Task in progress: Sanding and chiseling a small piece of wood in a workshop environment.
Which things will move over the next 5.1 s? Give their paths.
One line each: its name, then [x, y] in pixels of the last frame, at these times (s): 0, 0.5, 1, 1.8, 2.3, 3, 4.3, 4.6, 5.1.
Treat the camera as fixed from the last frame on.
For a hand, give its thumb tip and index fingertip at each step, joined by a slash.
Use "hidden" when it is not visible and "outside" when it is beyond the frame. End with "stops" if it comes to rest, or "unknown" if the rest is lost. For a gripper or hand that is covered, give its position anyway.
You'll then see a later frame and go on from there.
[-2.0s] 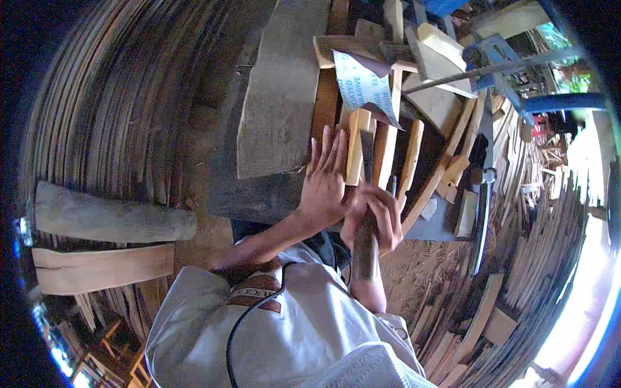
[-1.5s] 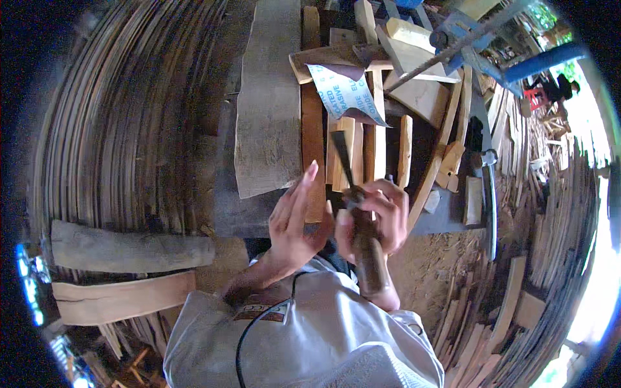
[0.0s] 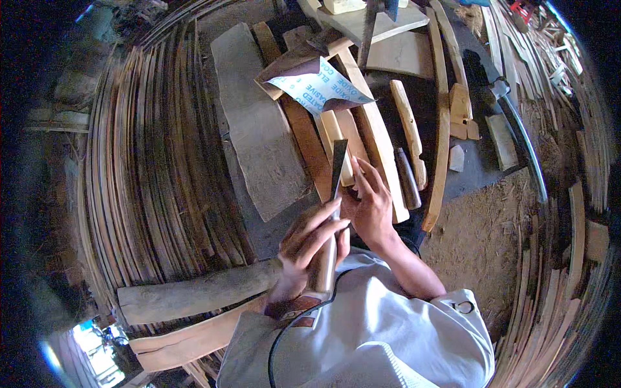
chisel with light wooden handle: [332, 213] [334, 200] [331, 182] [270, 150] stops
small narrow wood piece: [336, 145] [338, 146] [342, 145] [339, 147] [339, 147] [357, 169] [355, 150] [350, 145] [350, 145]
sandpaper sheet: [318, 87] [318, 87] [318, 87] [318, 87] [315, 89] [312, 138] [313, 107] [312, 101] [291, 162]
left hand: [344, 230]/[344, 218] [350, 217]/[347, 196] [351, 199]/[343, 177] [318, 183]/[286, 142] [324, 199]/[305, 174] [369, 178]/[358, 159] [366, 172]/[346, 144] [368, 195]/[334, 163] [318, 195]/[319, 180]
right hand: [344, 190]/[353, 156] [344, 192]/[356, 155] [348, 188]/[356, 152] [376, 143]/[381, 115] [358, 104]/[345, 88] [386, 154]/[365, 146] [383, 125]/[358, 117] [395, 128]/[372, 115] [362, 173]/[357, 142]

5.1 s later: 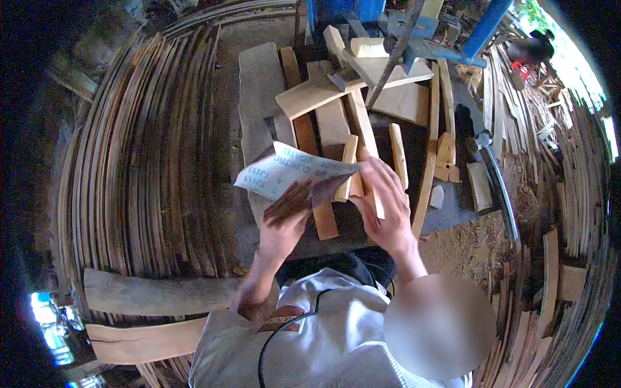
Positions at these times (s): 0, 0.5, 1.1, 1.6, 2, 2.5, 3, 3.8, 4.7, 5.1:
small narrow wood piece: [347, 167] [346, 152] [345, 190] [343, 180] [354, 172] [481, 183] stops
sandpaper sheet: [294, 176] [322, 161] [335, 158] [335, 147] [305, 134] [245, 151] [296, 166] [415, 142] [425, 141] [425, 141]
thick pale yellow wood block: [369, 48] [369, 48] [369, 48] [369, 48] [369, 48] [369, 48] [369, 48] [369, 48] [369, 48] [425, 39]
left hand: [311, 211]/[315, 197] [331, 192]/[331, 188] [344, 188]/[350, 181] [343, 175]/[336, 175] [312, 162]/[312, 160] [249, 178]/[248, 175] [293, 200]/[301, 198] [336, 213]/[344, 190] [264, 227]/[263, 210] [262, 235]/[257, 218]
right hand: [357, 194]/[359, 165] [340, 198]/[353, 174] [338, 206]/[349, 177] [338, 197]/[352, 174] [357, 212]/[369, 190] [497, 202]/[491, 194] [456, 204]/[475, 191] [437, 194]/[438, 179] [343, 43]/[338, 34] [367, 39]/[372, 33]

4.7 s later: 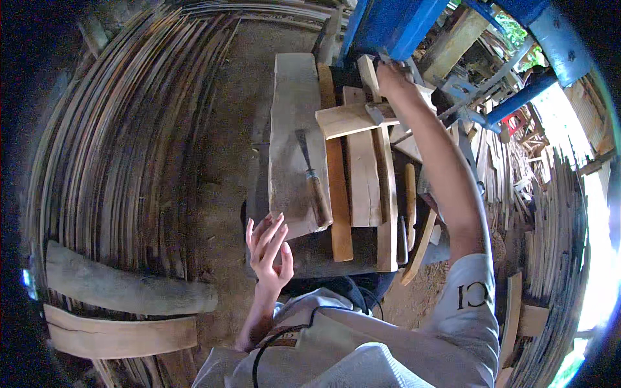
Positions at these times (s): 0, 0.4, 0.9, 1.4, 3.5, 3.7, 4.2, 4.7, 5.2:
thick pale yellow wood block: [424, 95] [447, 95] [382, 82] [359, 187] [359, 189] [359, 189] [359, 189] [357, 185] [360, 185]
chisel with dark wooden handle: [402, 228] [402, 228] [402, 228] [402, 228] [402, 228] [413, 236] [439, 238] [431, 259] [431, 257]
left hand: [282, 243]/[286, 225] [276, 250]/[275, 233] [268, 251]/[266, 232] [261, 257]/[264, 235] [256, 250]/[253, 229] [256, 249]/[254, 229] [263, 249]/[259, 232] [388, 236]/[375, 200] [380, 220]/[371, 187]
right hand: [381, 80]/[378, 70] [393, 79]/[398, 74] [383, 117]/[370, 100] [381, 233]/[365, 217] [393, 278]/[400, 275] [408, 276]/[415, 275] [448, 242]/[462, 234] [433, 260]/[438, 258] [434, 252]/[436, 247]

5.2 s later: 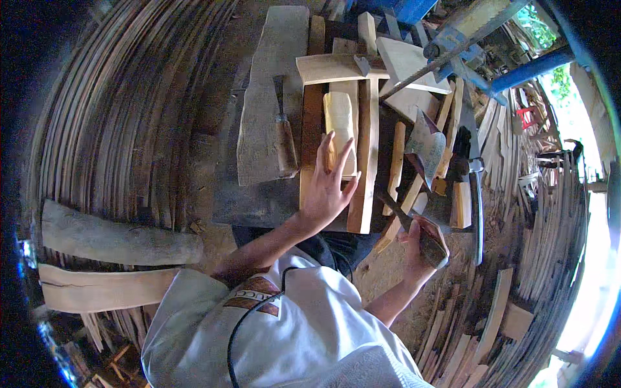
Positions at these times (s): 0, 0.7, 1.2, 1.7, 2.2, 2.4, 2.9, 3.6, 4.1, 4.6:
thick pale yellow wood block: [341, 134] [354, 156] [349, 160] [352, 166] [352, 161] [349, 159] [354, 147] stops
chisel with dark wooden handle: [409, 225] [391, 233] [375, 232] [364, 234] [373, 186] [384, 198] [365, 208] [308, 191] [320, 202] [330, 198]
left hand: [359, 175]/[349, 136] [361, 205]/[335, 154] [349, 212]/[328, 160] [352, 218]/[331, 164] [350, 217]/[331, 162] [349, 208]/[328, 156] [349, 213]/[355, 182] [326, 192]/[330, 171] [329, 213]/[345, 190] [339, 208]/[356, 190]
right hand: [416, 221]/[419, 217] [392, 243]/[397, 240] [371, 240]/[380, 230] [363, 235]/[367, 229] [367, 191]/[372, 181] [381, 200]/[387, 195] [337, 233]/[363, 216] [318, 186]/[361, 170] [317, 193]/[361, 171] [334, 192]/[363, 173]

